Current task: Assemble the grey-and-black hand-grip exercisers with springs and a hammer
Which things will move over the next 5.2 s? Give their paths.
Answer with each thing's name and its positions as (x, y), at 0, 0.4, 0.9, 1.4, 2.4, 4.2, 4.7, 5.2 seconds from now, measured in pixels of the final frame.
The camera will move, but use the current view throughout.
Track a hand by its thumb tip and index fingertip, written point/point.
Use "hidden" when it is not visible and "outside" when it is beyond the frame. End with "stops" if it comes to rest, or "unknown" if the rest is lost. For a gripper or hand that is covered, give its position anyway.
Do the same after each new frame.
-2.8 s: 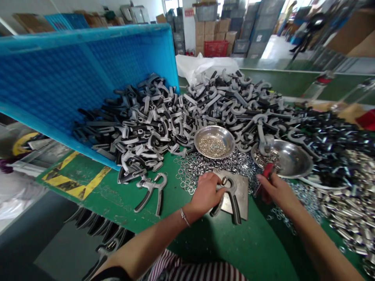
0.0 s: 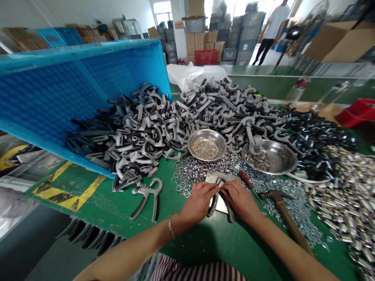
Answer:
wooden-handled claw hammer: (285, 214) (285, 214) (285, 214) (278, 208) (263, 196) hidden (257, 197) (254, 195)
left hand: (212, 198)/(221, 189) (204, 165)/(211, 162) unknown
right hand: (223, 192)/(220, 190) (227, 196)/(219, 191) (237, 202)/(220, 191) unknown

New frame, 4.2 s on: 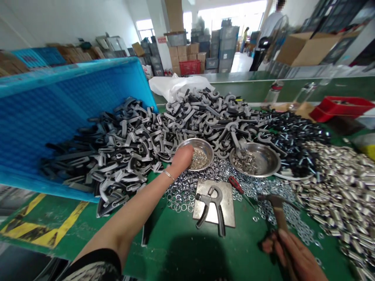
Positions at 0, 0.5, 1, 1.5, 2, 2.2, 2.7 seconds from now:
wooden-handled claw hammer: hidden (245, 203) (242, 201) (242, 201) (240, 211) stops
left hand: (193, 154)/(194, 155) (213, 182)/(212, 185) (214, 185)/(211, 187) (214, 193)/(213, 192) (213, 190)/(212, 191) (214, 190)/(212, 192) (215, 193)/(213, 195)

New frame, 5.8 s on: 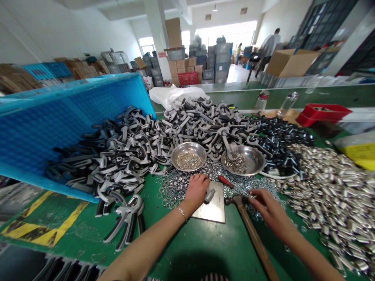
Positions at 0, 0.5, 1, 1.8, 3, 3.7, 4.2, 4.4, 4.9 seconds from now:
single grey-and-black grip handle: (209, 196) (228, 204) hidden hidden (186, 224) (190, 215) (197, 218) (209, 234) (179, 213)
shiny metal spring: (252, 195) (245, 208) (254, 208) (242, 217) (209, 225) (211, 213) (210, 213) (209, 216) (177, 197)
left hand: (208, 187)/(211, 183) (227, 194)/(227, 193) (232, 195)/(232, 195) (231, 192)/(232, 189) (205, 230)/(206, 227) (189, 223)/(193, 204) (199, 222)/(198, 208) (211, 244)/(211, 224) (183, 200)/(184, 204)
right hand: (254, 198)/(252, 193) (245, 211)/(245, 210) (256, 203)/(258, 208) (248, 214)/(246, 213) (211, 222)/(208, 216) (212, 215)/(213, 209) (206, 215)/(208, 210) (208, 218)/(208, 215) (200, 190)/(202, 192)

